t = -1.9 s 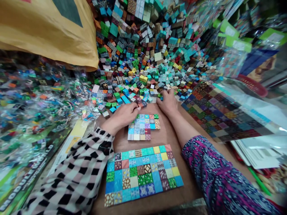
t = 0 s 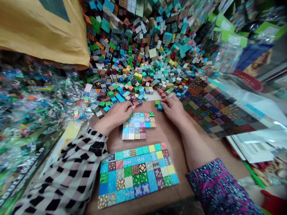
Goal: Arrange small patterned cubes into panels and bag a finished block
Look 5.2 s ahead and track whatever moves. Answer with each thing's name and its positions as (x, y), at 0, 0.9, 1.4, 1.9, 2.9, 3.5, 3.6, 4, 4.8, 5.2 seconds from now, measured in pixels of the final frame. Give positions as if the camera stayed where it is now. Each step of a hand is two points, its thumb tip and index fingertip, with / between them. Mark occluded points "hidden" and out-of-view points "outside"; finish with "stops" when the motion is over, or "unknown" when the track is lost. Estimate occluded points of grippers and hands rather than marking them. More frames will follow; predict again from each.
right hand: (162, 103)/(160, 103) (163, 103)/(167, 108) (167, 104)/(166, 106) (159, 115)/(161, 109) (157, 109)/(157, 108) (157, 110)/(158, 107) (157, 110)/(158, 107) (157, 110)/(156, 104) (157, 110)/(158, 107) (156, 110)/(157, 104)

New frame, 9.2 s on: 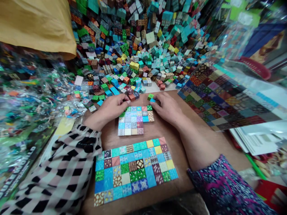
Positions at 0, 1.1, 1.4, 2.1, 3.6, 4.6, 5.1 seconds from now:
cluster of green, blue and brown cubes: (152, 99) (152, 99) (152, 99) (152, 99) (153, 99) (158, 96) (176, 118)
left hand: (130, 102)/(128, 103) (129, 103)/(128, 104) (129, 102)/(128, 103) (129, 102)/(128, 104) (129, 100)/(127, 105) (117, 104)/(116, 109) (118, 204)/(120, 200)
right hand: (151, 102)/(152, 102) (151, 102)/(152, 102) (151, 103)/(152, 102) (152, 103)/(152, 102) (153, 103)/(150, 94) (156, 101)/(156, 94) (175, 124)/(173, 116)

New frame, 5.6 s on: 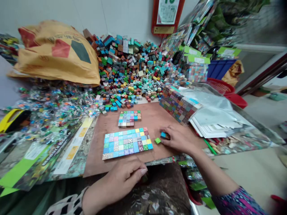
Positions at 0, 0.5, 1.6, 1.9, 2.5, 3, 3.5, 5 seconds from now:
cluster of green, blue and brown cubes: (162, 137) (163, 138) (162, 139) (164, 139) (164, 138) (166, 138) (165, 139) (138, 123)
left hand: (145, 169)/(147, 176) (156, 143)/(155, 143) (107, 114)/(104, 115) (110, 112)/(106, 112) (162, 146)/(163, 148) (162, 145)/(163, 137) (162, 142)/(160, 138) unknown
right hand: (161, 139)/(160, 132) (165, 141)/(162, 134) (166, 140)/(165, 133) (162, 144)/(162, 133) (165, 145)/(162, 134) (168, 150)/(162, 134) (165, 147)/(161, 135) (137, 125)/(135, 119)

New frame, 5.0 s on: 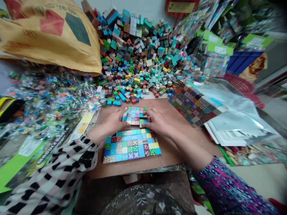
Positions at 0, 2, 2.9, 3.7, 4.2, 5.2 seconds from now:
right hand: (143, 125)/(141, 117) (143, 121)/(141, 108) (148, 159)/(147, 129) (164, 147)/(157, 146) (163, 139)/(155, 136) (151, 125)/(149, 119)

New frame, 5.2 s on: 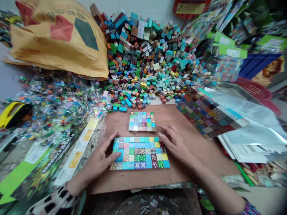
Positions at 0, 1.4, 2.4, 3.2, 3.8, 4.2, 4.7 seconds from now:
left hand: (119, 150)/(117, 132) (137, 126)/(139, 114) (135, 119)/(135, 111) (135, 120)/(134, 111) (134, 120)/(134, 110) stops
right hand: (160, 135)/(157, 128) (154, 121)/(151, 114) (160, 120)/(155, 121) (155, 114)/(152, 114) (154, 111)/(155, 107) (162, 114)/(158, 111) (152, 109)/(149, 106)

